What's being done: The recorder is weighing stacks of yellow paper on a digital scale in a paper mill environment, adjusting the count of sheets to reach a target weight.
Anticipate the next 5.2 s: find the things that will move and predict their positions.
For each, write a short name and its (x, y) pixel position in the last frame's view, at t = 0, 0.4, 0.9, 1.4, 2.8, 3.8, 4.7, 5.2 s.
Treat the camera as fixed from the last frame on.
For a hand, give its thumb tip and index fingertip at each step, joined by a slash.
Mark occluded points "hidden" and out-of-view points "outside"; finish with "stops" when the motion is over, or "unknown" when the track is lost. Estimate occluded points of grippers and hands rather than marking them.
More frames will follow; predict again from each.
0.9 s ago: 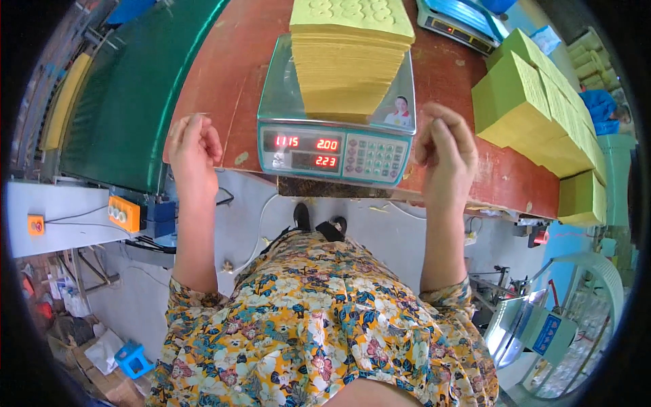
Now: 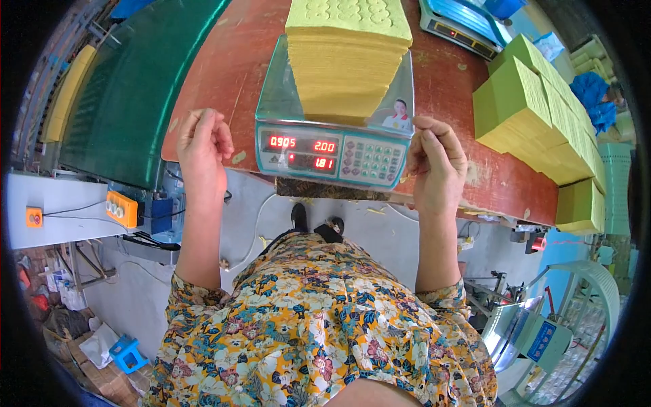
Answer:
tall stack of yellow paper: (345, 61) (345, 61) (349, 59) (351, 70) (575, 201) stops
left hand: (210, 110)/(219, 120) outside/(272, 12) (308, 21)/(323, 39) (308, 22)/(324, 40) (581, 189)/(564, 187) (222, 58)/(233, 64) (336, 3)/(339, 10) outside/(340, 8)
right hand: (426, 134)/(418, 125) (403, 83)/(397, 73) (374, 127)/(381, 107) (368, 142)/(350, 137) (545, 222)/(549, 218) (433, 160)/(430, 152) (424, 176)/(426, 169) (420, 171)/(423, 163)

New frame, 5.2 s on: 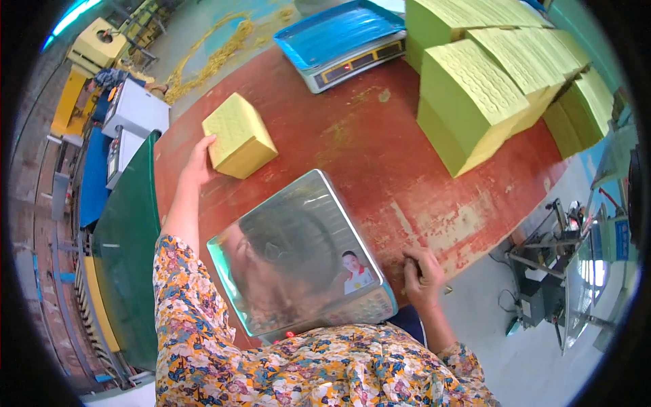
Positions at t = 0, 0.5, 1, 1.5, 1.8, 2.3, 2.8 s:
short stack of yellow paper: (239, 136) (249, 139) (264, 115) (261, 99) (269, 98) stops
left hand: (216, 135)/(228, 137) (228, 135)/(239, 143) (248, 110)/(257, 120) (236, 92)/(243, 96) (223, 302)/(226, 282) (291, 384)/(297, 383) (362, 374)/(365, 370)
right hand: (411, 261)/(409, 253) (409, 263)/(407, 255) (410, 260)/(406, 254) (419, 251)/(411, 249) (418, 239)/(411, 234) (409, 268)/(403, 263) (419, 377)/(415, 374)

